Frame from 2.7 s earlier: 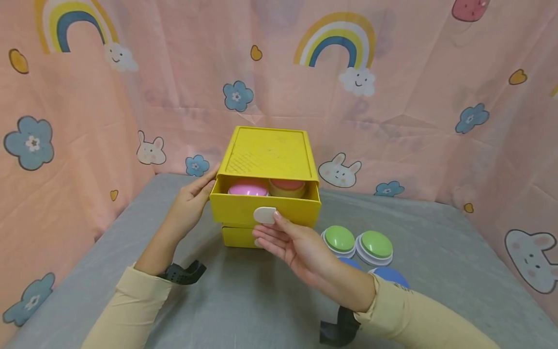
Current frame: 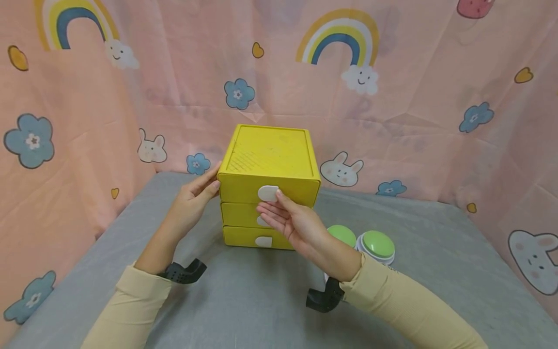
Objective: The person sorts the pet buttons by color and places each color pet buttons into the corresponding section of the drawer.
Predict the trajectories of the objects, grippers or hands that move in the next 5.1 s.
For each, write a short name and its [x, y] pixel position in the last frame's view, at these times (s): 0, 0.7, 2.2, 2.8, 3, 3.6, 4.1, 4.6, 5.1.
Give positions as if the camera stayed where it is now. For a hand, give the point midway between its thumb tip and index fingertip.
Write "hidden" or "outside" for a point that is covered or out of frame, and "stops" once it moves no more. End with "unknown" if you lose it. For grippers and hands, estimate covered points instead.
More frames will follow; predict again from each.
yellow drawer with white handle: [253, 215] [253, 215] [260, 223] [264, 232] [263, 236] [264, 247] [261, 254] stops
right hand: [281, 193] [283, 207] [276, 223] [274, 245] [274, 252] [273, 273] [269, 291] [268, 299] [267, 304]

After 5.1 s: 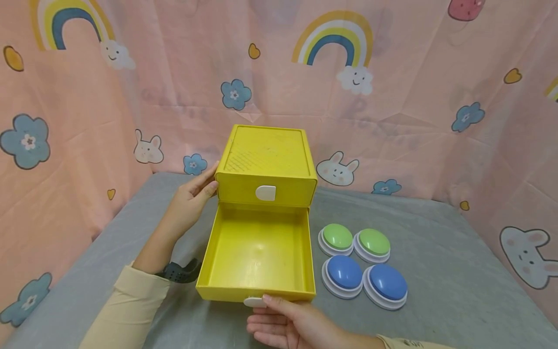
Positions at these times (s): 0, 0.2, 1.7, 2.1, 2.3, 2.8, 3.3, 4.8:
green pet button: [336, 238] [336, 238] [336, 238] [336, 238] [336, 238] [336, 238] [337, 234] [320, 231]
right hand: [266, 302] [266, 307] [348, 231] [347, 232] [345, 233] [343, 236] [346, 229] [331, 224]

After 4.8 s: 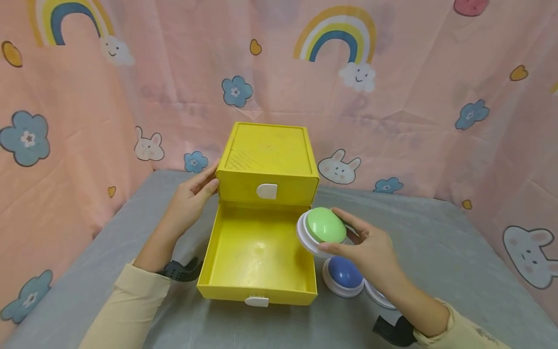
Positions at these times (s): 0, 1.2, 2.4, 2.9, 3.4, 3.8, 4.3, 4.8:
green pet button: [322, 230] [258, 245] [237, 258] stops
right hand: [333, 223] [267, 240] [246, 255] [247, 256] [283, 236] [325, 231] [369, 222] [384, 227]

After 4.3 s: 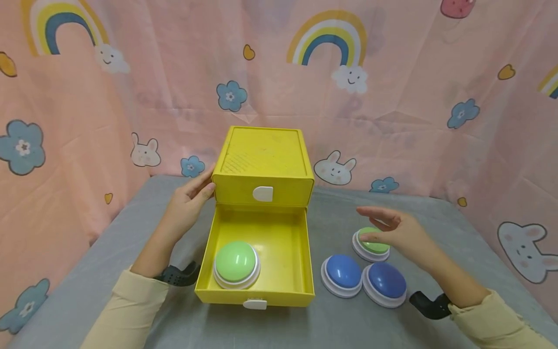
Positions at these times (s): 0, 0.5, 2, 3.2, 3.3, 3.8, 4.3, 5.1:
green pet button: [371, 243] [371, 243] [372, 242] [349, 229] [346, 229] [331, 227] [313, 228] [294, 227]
right hand: [365, 221] [380, 226] [378, 239] [358, 224] [355, 223] [340, 221] [323, 222] [305, 223]

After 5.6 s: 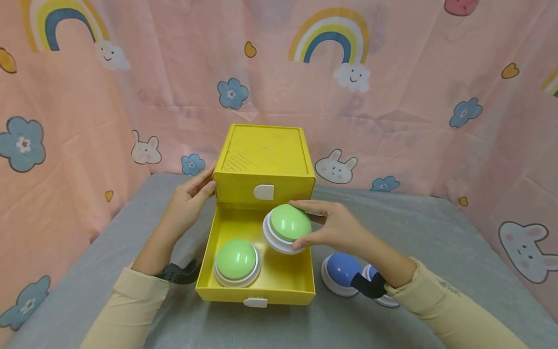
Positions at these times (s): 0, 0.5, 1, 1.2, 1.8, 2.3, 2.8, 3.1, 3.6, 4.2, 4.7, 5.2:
green pet button: [288, 227] [281, 228] [279, 230] [277, 231] stops
right hand: [297, 222] [290, 225] [287, 227] [286, 228] [283, 233] [284, 234] [284, 229] [297, 249] [300, 304] [285, 323] [278, 310] [268, 301]

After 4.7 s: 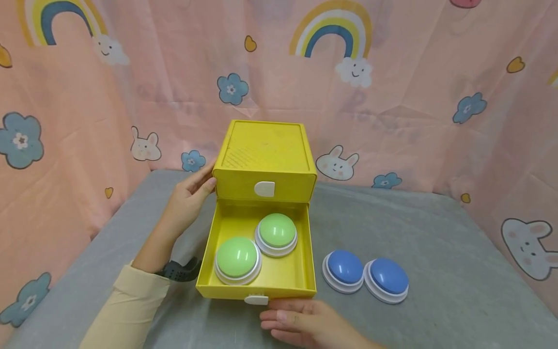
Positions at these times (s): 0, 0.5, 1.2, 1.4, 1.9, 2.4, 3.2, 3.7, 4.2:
yellow drawer with white handle: [262, 257] [262, 257] [263, 255] [262, 254] [262, 248] [263, 244] [262, 238] [262, 233] [262, 225]
right hand: [279, 308] [269, 298] [268, 293] [267, 289] [268, 278] [269, 265] [270, 250] [270, 241] [272, 231]

